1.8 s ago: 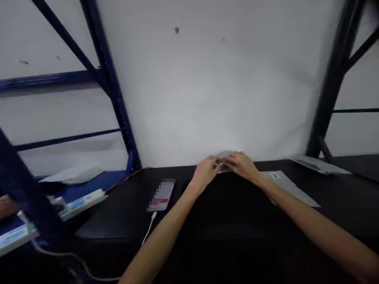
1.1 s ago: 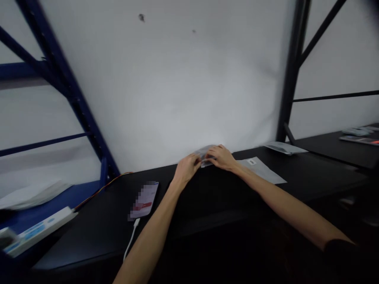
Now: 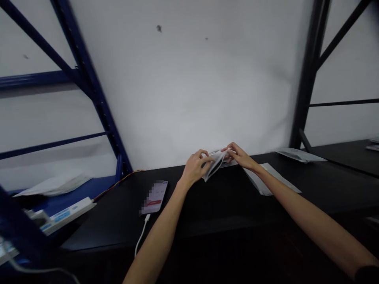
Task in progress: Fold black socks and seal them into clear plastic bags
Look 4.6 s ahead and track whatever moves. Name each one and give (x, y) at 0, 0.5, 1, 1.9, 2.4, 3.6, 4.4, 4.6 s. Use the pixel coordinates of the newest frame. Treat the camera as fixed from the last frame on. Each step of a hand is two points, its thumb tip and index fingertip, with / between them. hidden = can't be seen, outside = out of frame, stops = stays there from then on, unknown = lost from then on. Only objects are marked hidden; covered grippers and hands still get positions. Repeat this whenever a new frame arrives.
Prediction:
translucent plastic bag: (216, 162) (213, 160) (215, 159) (223, 156) (222, 154) (271, 174) stops
black fabric garment: (214, 161) (212, 164) (209, 164) (201, 145) (187, 144) (217, 165) (223, 176) (223, 177)
left hand: (210, 162)/(215, 160) (211, 168)/(219, 164) (212, 169)/(209, 160) (198, 150)/(197, 145) (185, 150)/(184, 149) (214, 173)/(214, 168) (218, 178)/(218, 162) (214, 177)/(219, 165)
right hand: (227, 150)/(228, 151) (221, 155)/(221, 155) (221, 153)/(221, 156) (233, 151)/(233, 151) (236, 145)/(232, 144) (219, 160)/(216, 159) (238, 167)/(227, 163) (238, 167)/(228, 163)

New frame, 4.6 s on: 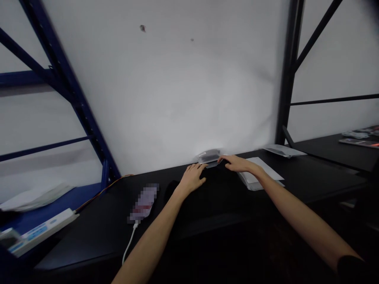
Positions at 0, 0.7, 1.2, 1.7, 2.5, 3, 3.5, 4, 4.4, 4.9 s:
black fabric garment: (214, 177) (206, 179) (206, 172) (203, 163) (210, 187) (210, 185) (212, 189) stops
left hand: (205, 178)/(210, 165) (192, 170)/(189, 165) (184, 163)/(186, 159) (171, 147)/(174, 142) (174, 182)/(181, 176) (190, 206)/(198, 195) (194, 203)/(200, 197) (205, 187)/(203, 185) (200, 165)/(201, 161) (200, 162)/(202, 160)
right hand: (228, 166)/(218, 163) (229, 169)/(224, 163) (229, 156)/(228, 155) (234, 138)/(236, 137) (230, 157)/(232, 166) (215, 184)/(208, 174) (215, 175)/(212, 175) (212, 161)/(208, 157) (212, 154)/(210, 155) (213, 157)/(212, 159)

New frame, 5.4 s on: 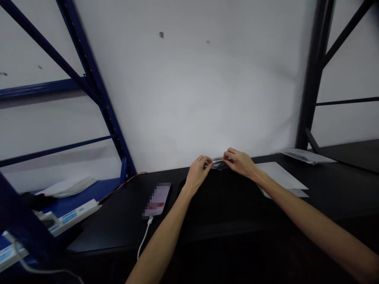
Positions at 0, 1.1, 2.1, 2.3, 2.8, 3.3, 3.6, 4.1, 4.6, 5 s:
translucent plastic bag: (218, 161) (219, 160) (220, 163) (221, 163) (221, 164) (223, 163) (228, 161) (252, 137) (280, 178) (294, 176)
black fabric garment: hidden hidden (219, 165) (220, 164) (216, 167) (212, 167) (211, 163) (202, 148) (206, 154) (217, 161)
left hand: (213, 164)/(214, 164) (209, 164)/(209, 166) (208, 166)/(208, 160) (214, 167)/(216, 165) (213, 172)/(215, 161) (210, 171)/(215, 162) (212, 165)/(213, 156) (203, 155)/(199, 151) (205, 159)/(198, 151) (218, 171)/(214, 159)
right hand: (225, 160)/(224, 161) (228, 162)/(228, 161) (237, 163)/(237, 162) (235, 163)/(235, 161) (230, 166)/(231, 164) (226, 166)/(223, 156) (231, 158)/(234, 157) (267, 136)/(256, 127) (274, 176)/(269, 168) (214, 160)/(215, 157)

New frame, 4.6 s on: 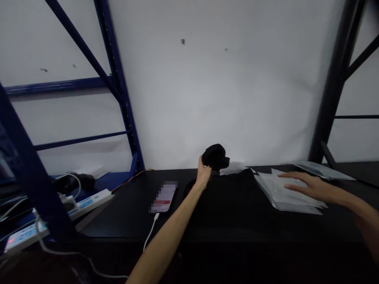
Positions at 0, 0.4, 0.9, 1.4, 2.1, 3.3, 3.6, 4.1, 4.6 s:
translucent plastic bag: (292, 189) (301, 187) stops
black fabric garment: (215, 157) (226, 164) (227, 165) (231, 178) (232, 182) (229, 167) (226, 153) (229, 190) (232, 194)
left hand: (214, 161)/(207, 153) (226, 175)/(223, 163) (226, 169)/(217, 156) (220, 170)/(213, 161) (211, 165)/(214, 159) (191, 141)/(194, 138) (194, 146)/(197, 144) (205, 183)/(208, 178) (202, 197)/(202, 192)
right hand: (284, 186)/(279, 177) (224, 163)/(224, 161) (238, 167)/(230, 159) (245, 175)/(238, 171) (255, 175)/(250, 172) (262, 140)/(260, 138) (263, 142)/(263, 145) (258, 182)/(254, 186) (255, 189)/(259, 187)

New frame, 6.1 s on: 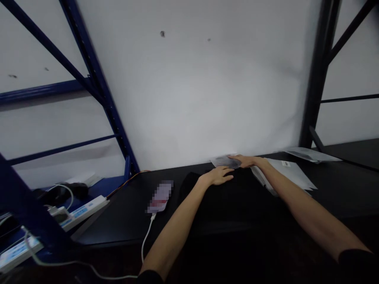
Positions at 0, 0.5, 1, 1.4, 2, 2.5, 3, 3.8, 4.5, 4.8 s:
black fabric garment: hidden hidden (225, 156) (227, 159) (223, 161) (219, 162) (215, 161) (218, 165) (218, 165) (215, 162)
left hand: (234, 177)/(235, 170) (234, 180)/(234, 173) (216, 159)/(217, 156) (211, 157)/(211, 154) (219, 161)/(218, 162) (206, 160)/(206, 161) (206, 162)/(207, 159) (214, 165)/(219, 163) (212, 163)/(217, 163) (210, 161)/(215, 161)
right hand: (238, 169)/(228, 158) (240, 168)/(229, 157) (235, 155)/(232, 151) (233, 155)/(230, 155) (220, 161)/(221, 161) (233, 158)/(235, 158) (233, 158)/(233, 157) (229, 161)/(231, 160) stops

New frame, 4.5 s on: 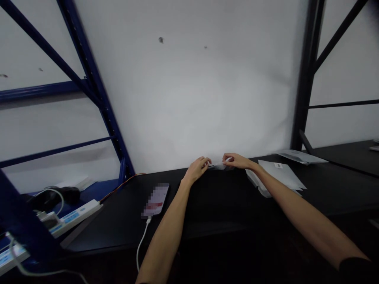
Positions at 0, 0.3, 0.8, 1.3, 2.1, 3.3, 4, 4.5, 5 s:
translucent plastic bag: (217, 166) (216, 165) (216, 166) (218, 164) (266, 156) (282, 170) stops
black fabric garment: (214, 166) (211, 164) (210, 166) (208, 163) (196, 150) (217, 160) (213, 165) (220, 172) (218, 174)
left hand: (209, 165)/(213, 164) (206, 163)/(211, 163) (208, 172)/(210, 162) (207, 164)/(211, 159) (191, 151)/(194, 150) (219, 168)/(213, 152) (199, 163)/(199, 158) (212, 178)/(215, 164) (195, 166)/(194, 160)
right hand: (224, 164)/(225, 163) (222, 162)/(224, 162) (220, 163)/(221, 162) (219, 166)/(216, 155) (261, 158)/(253, 152) (219, 161)/(217, 160) (233, 164)/(229, 162) (236, 176)/(234, 172) (243, 167)/(239, 169)

